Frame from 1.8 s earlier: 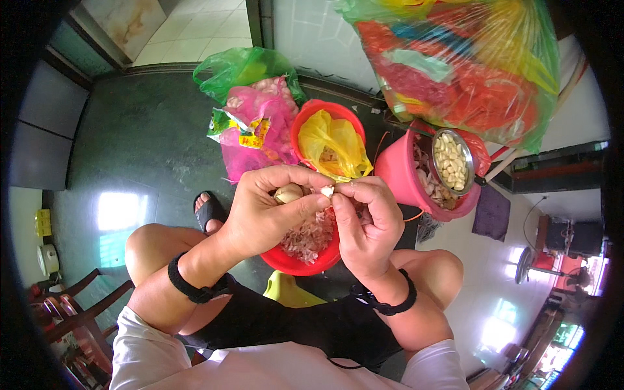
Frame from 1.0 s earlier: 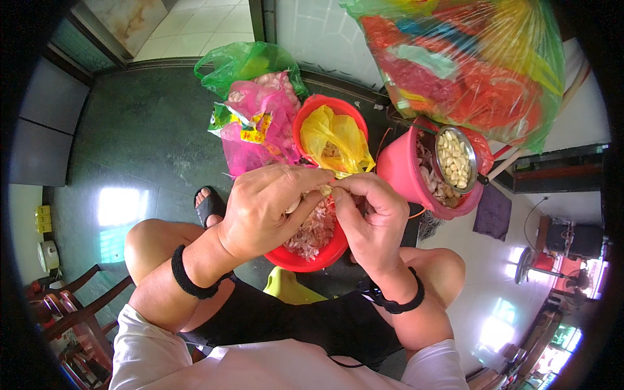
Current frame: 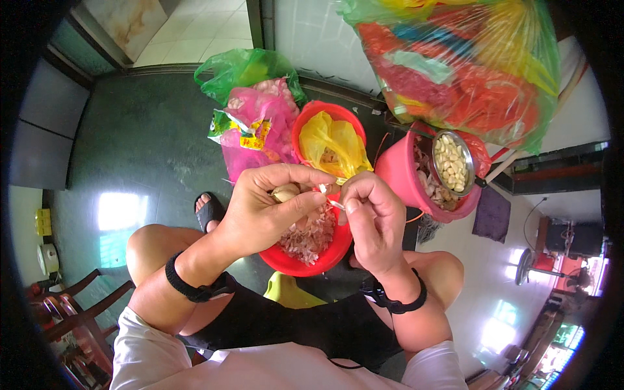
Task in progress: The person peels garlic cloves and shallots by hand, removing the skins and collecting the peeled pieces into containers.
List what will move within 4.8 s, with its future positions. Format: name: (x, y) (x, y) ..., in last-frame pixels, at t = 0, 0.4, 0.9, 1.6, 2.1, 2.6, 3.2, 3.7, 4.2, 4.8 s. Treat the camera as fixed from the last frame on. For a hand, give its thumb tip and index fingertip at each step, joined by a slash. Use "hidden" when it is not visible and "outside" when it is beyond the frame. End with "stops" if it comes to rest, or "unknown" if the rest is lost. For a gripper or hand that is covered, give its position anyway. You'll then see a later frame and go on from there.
small garlic clove: (323, 189) (326, 192) (328, 194) (323, 195) (329, 190) (325, 190) (328, 195) (326, 198) (323, 206) (324, 193)
handful of unpeeled garlic cloves: (285, 193) (285, 194) (291, 197) (294, 203) (291, 201) (291, 201) (290, 200) hidden hidden (287, 195)
left hand: (318, 198)/(327, 182) (317, 194)/(323, 155) (322, 202)/(320, 165) (321, 198)/(322, 185) (318, 200)/(322, 183) (316, 192)/(322, 180) (320, 203)/(326, 186) (316, 198)/(325, 189) (316, 208)/(324, 200) (323, 198)/(328, 185)
right hand: (343, 201)/(346, 203) (344, 200)/(346, 186) (338, 195)/(338, 187) (335, 196)/(341, 189) (339, 185)/(328, 186) (339, 191)/(339, 183) (335, 196)/(338, 191) (338, 199)/(339, 191) (336, 204)/(334, 201) (347, 198)/(350, 198)

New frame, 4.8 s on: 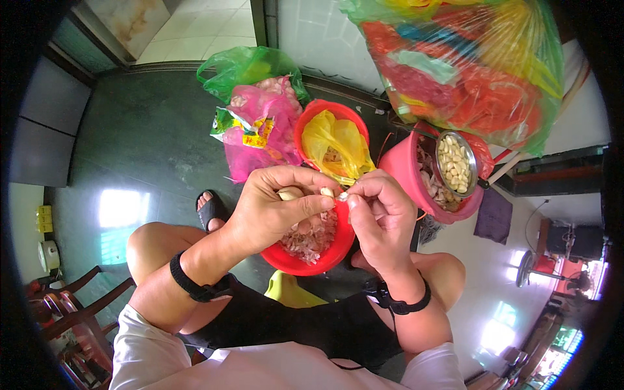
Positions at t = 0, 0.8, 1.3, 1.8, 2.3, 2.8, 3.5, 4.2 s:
handful of unpeeled garlic cloves: (290, 194) (286, 189) (288, 191) (291, 194) (294, 197) (293, 196) (299, 202) (304, 209)
left hand: (326, 198)/(330, 184) (322, 190)/(332, 175) (323, 192)/(332, 178) (327, 196)/(338, 180) (329, 204)/(339, 183) (327, 206)/(329, 190) (317, 200)/(323, 192) (318, 204)/(320, 192)
right hand: (350, 198)/(353, 198) (338, 198)/(344, 192) (340, 196)/(346, 192) (336, 196)/(342, 198) (343, 196)/(342, 199) (346, 195)/(348, 200) (334, 197)/(334, 200) (333, 196)/(331, 202)

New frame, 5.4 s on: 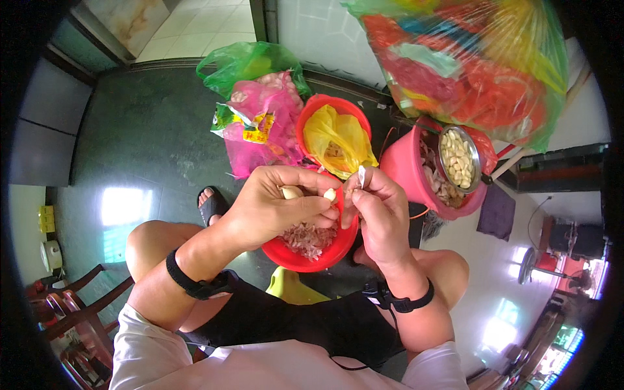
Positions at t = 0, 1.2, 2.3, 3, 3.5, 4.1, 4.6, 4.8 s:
small garlic clove: (330, 195) (331, 198) (334, 202) (323, 184) hidden hidden hidden hidden
handful of unpeeled garlic cloves: (291, 193) (293, 194) (294, 196) (283, 185) (290, 188) (333, 187) (331, 194) (321, 194)
left hand: (326, 203)/(336, 187) (330, 209)/(331, 193) (334, 212)/(335, 201) (318, 187)/(328, 176) (324, 199)/(322, 189) (329, 193)/(352, 170) (336, 212)/(352, 158) (335, 210)/(350, 166)
right hand: (352, 189)/(348, 197) (343, 208)/(352, 199) (341, 215)/(350, 218) (342, 205)/(350, 201) (325, 211)/(326, 192) (463, 162)/(474, 156) (332, 203)/(338, 180) (328, 193)/(334, 186)

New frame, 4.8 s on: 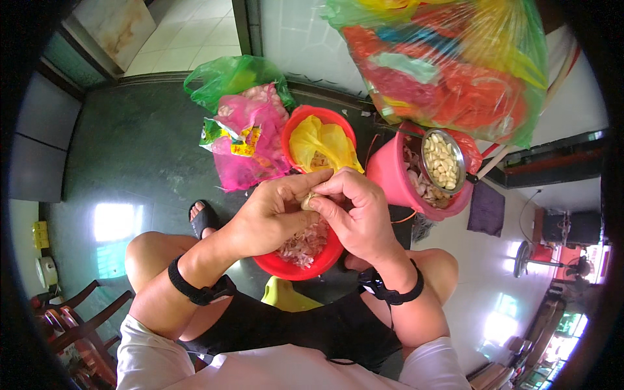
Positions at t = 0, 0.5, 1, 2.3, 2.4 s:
handful of unpeeled garlic cloves: (308, 203) (298, 187) (285, 201) (281, 190) (277, 188)
tan garlic clove: hidden (340, 180) (323, 194) (315, 176) (312, 172)
left hand: (322, 218)/(334, 175) (300, 193)/(316, 163) (319, 203)/(323, 183) (311, 186)/(317, 169) (309, 182)/(317, 166)
right hand: (314, 201)/(320, 194) (347, 170)/(336, 171) (335, 181)/(328, 182) stops

